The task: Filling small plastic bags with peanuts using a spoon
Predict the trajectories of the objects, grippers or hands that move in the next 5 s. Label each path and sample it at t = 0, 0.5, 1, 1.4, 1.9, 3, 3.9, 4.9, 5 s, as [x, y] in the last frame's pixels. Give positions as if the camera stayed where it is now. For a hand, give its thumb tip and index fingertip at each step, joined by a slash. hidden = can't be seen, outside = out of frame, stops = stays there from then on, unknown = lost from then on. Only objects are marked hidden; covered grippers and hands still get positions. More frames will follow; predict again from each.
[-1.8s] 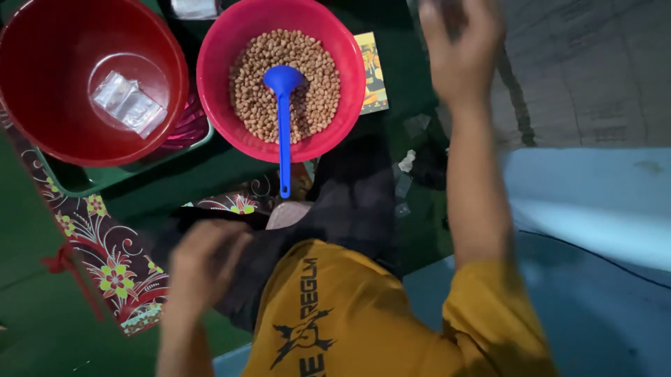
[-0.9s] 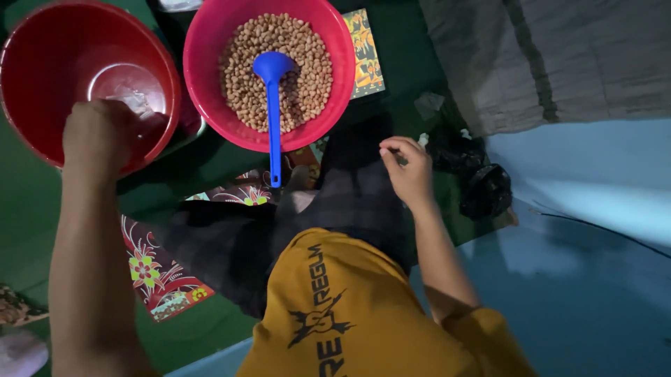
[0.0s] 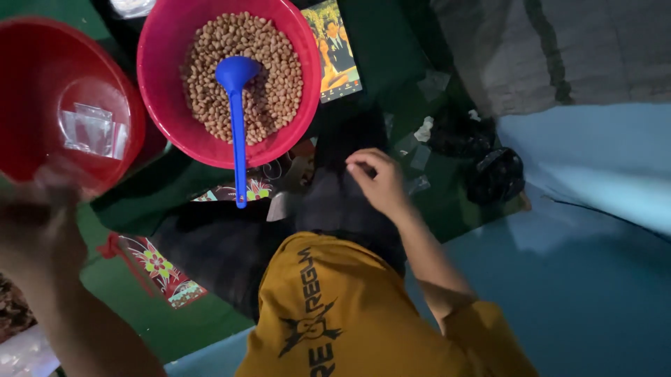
blue plastic spoon: [237, 115] [237, 115] [237, 115] [237, 115] [237, 115] [237, 115] [234, 117] [274, 92] [278, 87]
small clear zip bag: [63, 173] [293, 245] [291, 218] [299, 210] [301, 207] [284, 229] [113, 227] [147, 134] [164, 131]
left hand: [54, 179]/[58, 207] [290, 232]/[290, 229] [309, 221]/[294, 225] [296, 215]/[290, 213] [293, 221]/[289, 221] [282, 241]/[277, 240] [130, 240]/[127, 235] [147, 135]/[147, 136] [158, 132]/[160, 134]
right hand: [350, 166]/[347, 163] [295, 231]/[291, 223] [296, 223]/[296, 216] [311, 203]/[307, 199] [313, 191]/[314, 181] [294, 231]/[300, 236] [207, 172]/[198, 175] [269, 113]/[265, 108] [277, 108]/[274, 101]

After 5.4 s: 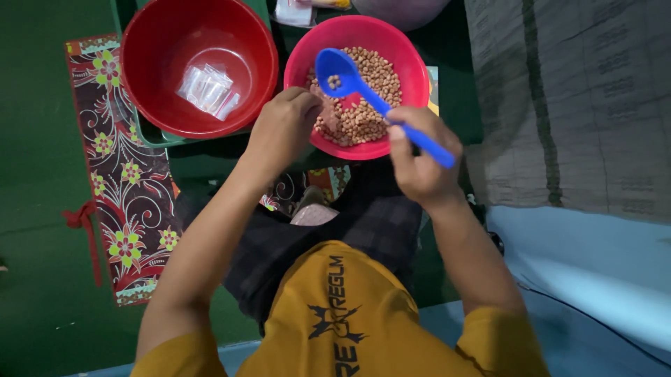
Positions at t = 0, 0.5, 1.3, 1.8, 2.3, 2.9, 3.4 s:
blue plastic spoon: [375, 101] [371, 100] [390, 106] [382, 106] [349, 120] stops
small clear zip bag: [326, 109] [323, 101] [324, 109] [325, 109] [332, 105] [365, 123] [353, 129]
left hand: [318, 108]/[317, 107] [319, 106]/[319, 106] [316, 113]/[316, 113] [319, 109]/[317, 107] [324, 100]/[327, 95] [356, 121]/[361, 105] [345, 126]/[351, 128]
right hand: [394, 125]/[389, 117] [377, 139]/[371, 130] [411, 131]/[404, 123] [389, 135]/[382, 125] [389, 144]/[378, 125] [379, 125]/[377, 117] [364, 127]/[363, 118]

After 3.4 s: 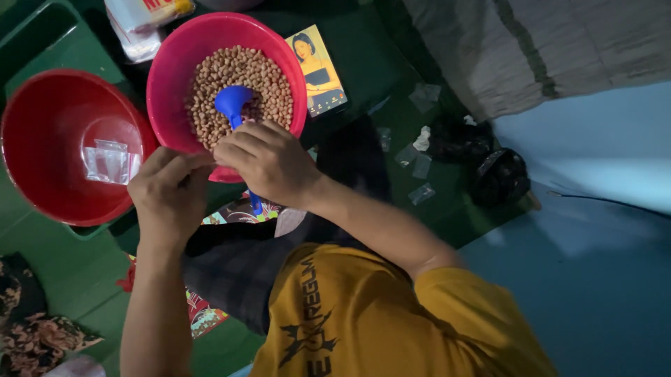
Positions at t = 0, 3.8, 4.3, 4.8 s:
small clear zip bag: hidden [81, 175] [216, 224] [270, 260]
left hand: [211, 158]/[214, 160] [80, 189]/[91, 200] [201, 230]/[187, 231] [280, 266]/[248, 244]
right hand: [215, 159]/[211, 149] [352, 183]/[350, 182] [307, 240]/[300, 212] [281, 252]/[278, 246]

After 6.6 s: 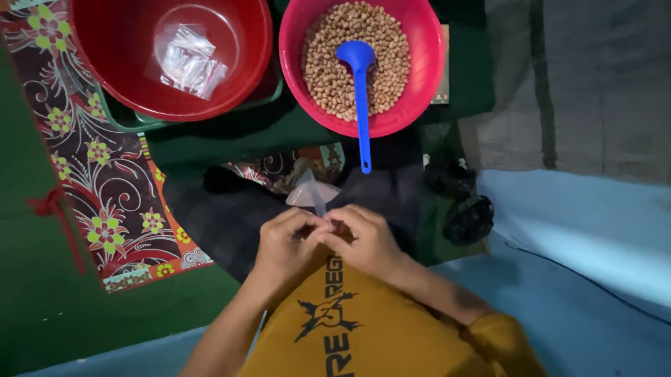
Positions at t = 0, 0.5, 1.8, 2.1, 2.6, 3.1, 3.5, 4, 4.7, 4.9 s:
blue plastic spoon: [361, 94] [361, 94] [367, 84] [391, 77] [389, 67] [387, 67] [402, 62] [368, 91] stops
small clear zip bag: [313, 196] [322, 198] [275, 146] [287, 92] [328, 63] [325, 63] [325, 71] [333, 87] [361, 177] [366, 182]
left hand: [332, 228]/[325, 226] [310, 213]/[309, 221] [282, 154]/[279, 152] [294, 101]/[292, 98] [326, 73]/[322, 74] [323, 72]/[314, 79] [328, 75]/[320, 77] [327, 90]/[327, 88] [352, 182]/[364, 172] [354, 185]/[362, 180]
right hand: [319, 229]/[326, 219] [318, 210]/[327, 220] [382, 119]/[377, 105] [451, 95]/[437, 89] [437, 117]/[430, 105] [435, 118]/[424, 105] [448, 106]/[438, 94] [385, 133]/[370, 114] [361, 177]/[363, 173] [370, 181]/[371, 181]

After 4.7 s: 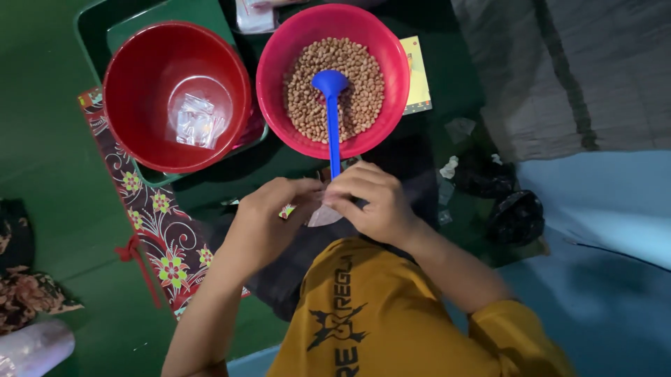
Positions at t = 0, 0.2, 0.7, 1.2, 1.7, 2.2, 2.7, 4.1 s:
small clear zip bag: [324, 197] [328, 200] [352, 209] hidden hidden hidden hidden hidden
left hand: [319, 203]/[324, 192] [321, 205]/[325, 199] [336, 194]/[341, 196] [335, 14]/[317, 21] [287, 190]/[287, 179] [264, 249]/[259, 238] stops
right hand: [323, 197]/[324, 193] [328, 199]/[329, 200] [349, 190]/[347, 193] [428, 156]/[432, 149] [398, 138]/[419, 110] [381, 133]/[404, 113] [398, 120]/[432, 80] [422, 81]/[413, 49]

